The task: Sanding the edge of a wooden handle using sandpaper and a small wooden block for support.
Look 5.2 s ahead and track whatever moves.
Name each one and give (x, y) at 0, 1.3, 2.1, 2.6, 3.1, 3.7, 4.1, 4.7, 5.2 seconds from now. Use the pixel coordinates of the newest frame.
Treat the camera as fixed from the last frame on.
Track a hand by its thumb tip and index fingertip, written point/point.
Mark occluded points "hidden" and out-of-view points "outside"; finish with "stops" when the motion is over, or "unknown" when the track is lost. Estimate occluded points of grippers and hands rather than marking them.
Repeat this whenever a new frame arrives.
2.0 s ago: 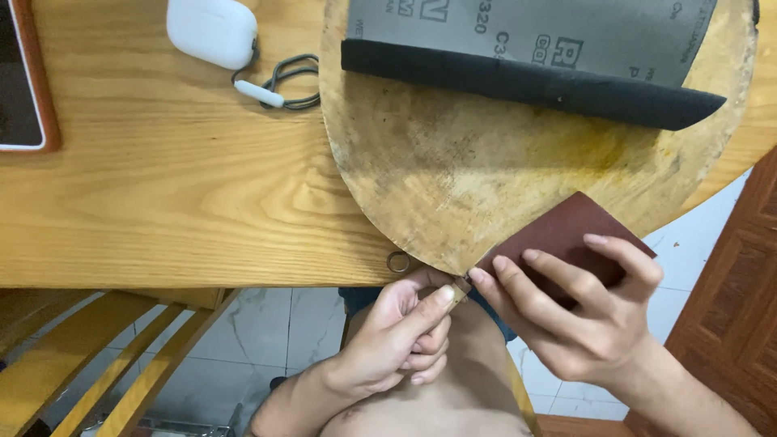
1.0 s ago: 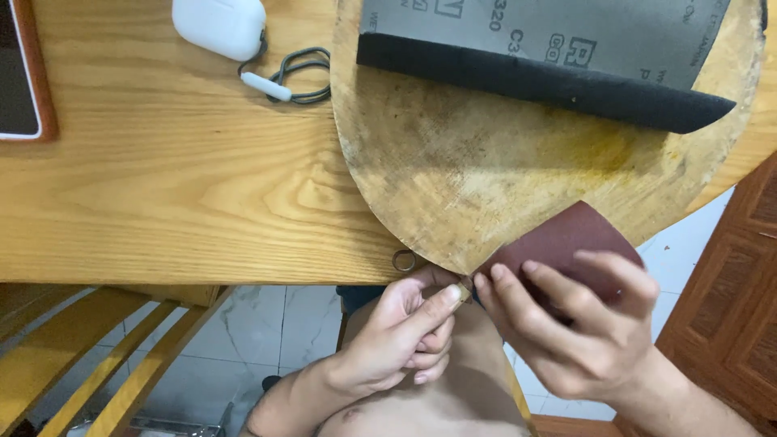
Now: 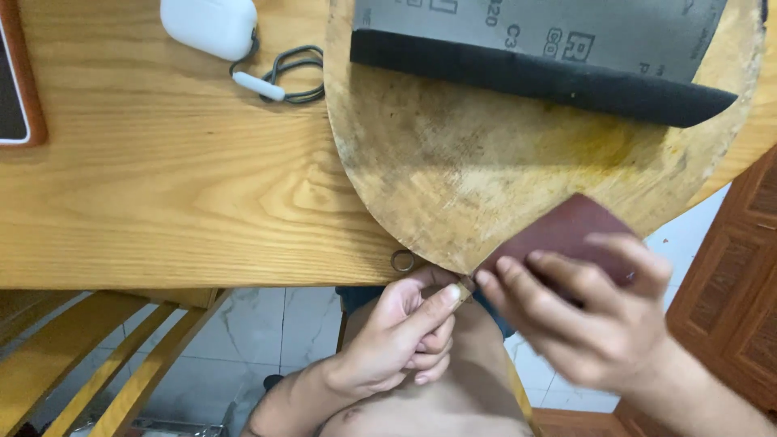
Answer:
folded reddish-brown sandpaper: (562, 255) (566, 257) (582, 249) (570, 250) (592, 234) (586, 239) (576, 243) (640, 218) (669, 269)
left hand: (454, 289)/(475, 288) (456, 289)/(477, 289) (456, 289)/(475, 291) (458, 290)/(475, 290) (457, 287)/(477, 289) (456, 288)/(478, 286) (457, 287)/(483, 284) (458, 287)/(473, 297) (460, 287)/(464, 307)
right hand: (483, 269)/(492, 283) (484, 270)/(502, 283) (497, 257)/(508, 274) (491, 269)/(503, 280) (497, 252)/(512, 266) (490, 264)/(512, 274) (493, 258)/(508, 271) (554, 225)/(551, 238) (628, 265)/(611, 269)

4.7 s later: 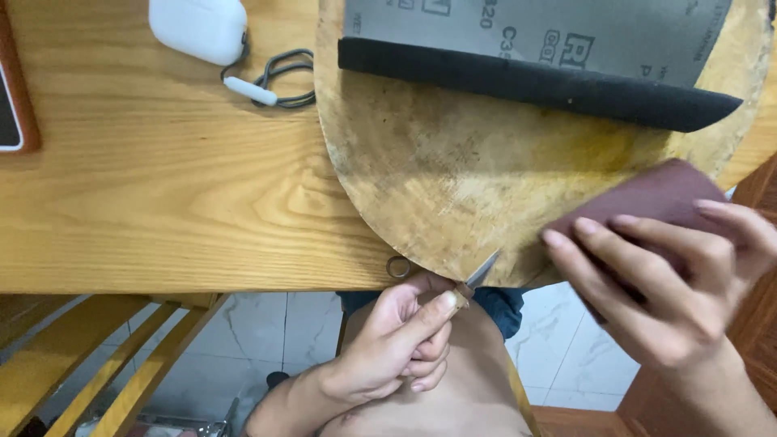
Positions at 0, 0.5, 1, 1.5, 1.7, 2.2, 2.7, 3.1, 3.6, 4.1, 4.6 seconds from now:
folded reddish-brown sandpaper: (636, 231) (668, 281) (605, 353) (614, 311) (611, 300) (578, 285) (568, 273) (562, 265) (567, 269) (557, 273) (554, 277)
left hand: (452, 297)/(467, 307) (453, 297)/(458, 317) (453, 302)/(488, 302) (457, 301)/(488, 310) (457, 299)/(487, 307) (456, 298)/(478, 312) (452, 298)/(477, 306) (453, 296)/(453, 322) (453, 297)/(447, 326) (453, 298)/(445, 326) (452, 297)/(439, 327)
right hand: (549, 236)/(545, 250) (625, 276)/(608, 280) (643, 356)/(661, 306) (547, 316)/(523, 302) (542, 285)/(521, 276) (502, 292)/(495, 286) (522, 313)/(492, 286) (496, 302)/(489, 279) (492, 300)/(486, 280) (482, 296)/(490, 285) (482, 301)/(485, 289)

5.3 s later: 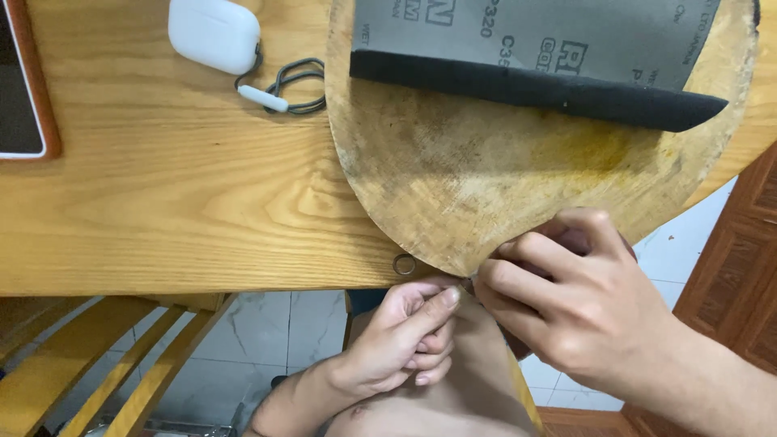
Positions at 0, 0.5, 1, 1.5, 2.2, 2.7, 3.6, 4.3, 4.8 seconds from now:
folded reddish-brown sandpaper: (555, 274) (551, 274) (558, 266) (578, 256) (569, 265) (553, 272) (560, 254) (580, 245) (559, 267)
left hand: (457, 292)/(447, 321) (456, 293)/(453, 317) (455, 293)/(463, 312) (457, 293)/(464, 314) (455, 292)/(482, 301) stops
right hand: (485, 291)/(491, 284) (489, 292)/(487, 277) (488, 286)/(491, 274) (501, 289)/(492, 273) (495, 274)/(496, 278) (491, 291)/(487, 277) (486, 280)/(490, 277) (500, 269)/(500, 266) (494, 285)/(496, 272)

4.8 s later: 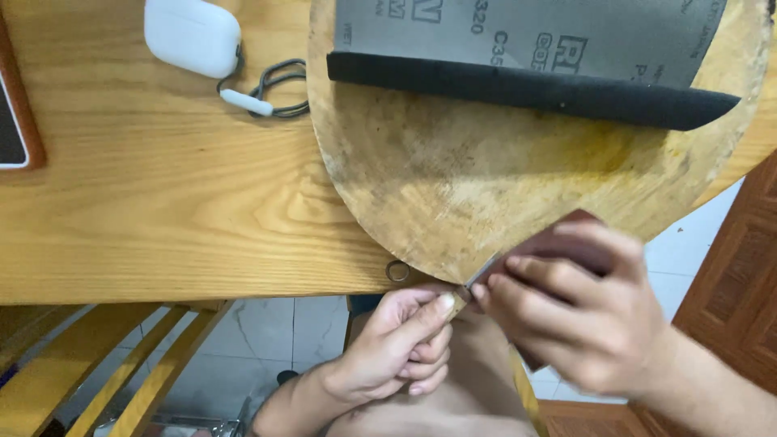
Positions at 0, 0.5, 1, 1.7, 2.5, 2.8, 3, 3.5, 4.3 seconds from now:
folded reddish-brown sandpaper: (556, 279) (582, 251) (556, 280) (552, 278) (552, 280) (552, 273) (549, 277) (563, 266) (550, 278)

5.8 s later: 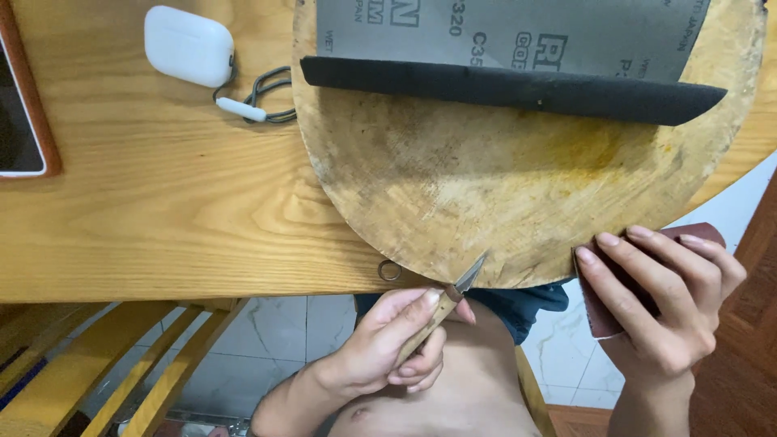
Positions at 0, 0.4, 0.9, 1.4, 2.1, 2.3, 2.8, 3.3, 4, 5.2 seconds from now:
small carving knife with wooden handle: (437, 316) (436, 315) (422, 316) (420, 329) (420, 314) stops
folded reddish-brown sandpaper: (649, 277) (650, 270) (648, 269) (643, 271) (615, 279) (569, 252) (510, 246) (505, 237) (510, 244) (527, 230)
left hand: (434, 296)/(473, 323) (442, 321)/(467, 319) (425, 292)/(446, 329) (421, 306)/(447, 336) (422, 301)/(434, 332) stops
right hand: (585, 258)/(575, 259) (588, 250)/(575, 256) (587, 248)/(575, 255) (584, 250)/(575, 254) (546, 321)/(525, 293) (483, 293)/(484, 295) (501, 325)/(454, 284) (510, 323)/(456, 287) (509, 325)/(456, 290) (482, 304)/(455, 285)

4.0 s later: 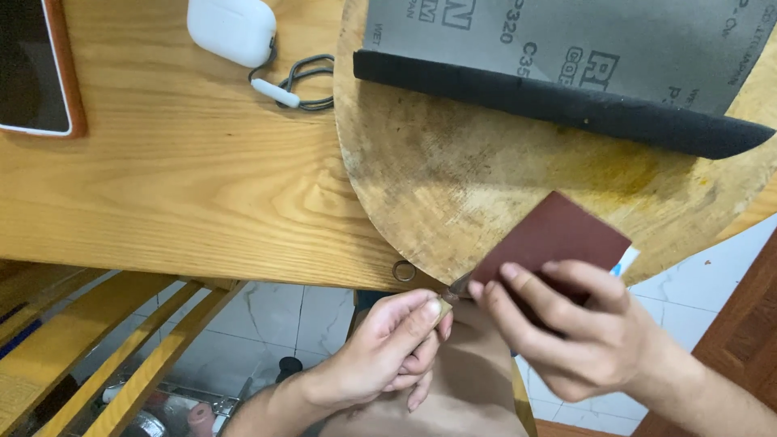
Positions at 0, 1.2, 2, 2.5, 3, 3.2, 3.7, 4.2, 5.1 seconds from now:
small carving knife with wooden handle: (435, 320) (437, 318) (431, 332) (456, 436) (521, 308) (567, 289) (603, 259) (608, 235) (617, 252)
folded reddish-brown sandpaper: (544, 260) (564, 247) (676, 289) (684, 299) (681, 300) (679, 298) (674, 333) (658, 331) (640, 324)
left hand: (439, 305)/(444, 337) (440, 307)/(445, 339) (426, 350)/(446, 303) outside (548, 344)/(551, 324) (588, 340)/(556, 333) (606, 272)/(616, 241) (613, 240)/(658, 175) (625, 267)/(682, 200)
right hand: (536, 341)/(482, 299) (509, 316)/(483, 294) (609, 290)/(601, 319) (606, 313)/(611, 324) (606, 312)/(610, 325) (603, 312)/(607, 323) (611, 328)/(614, 343) (594, 313)/(579, 318) (595, 310)/(569, 303)

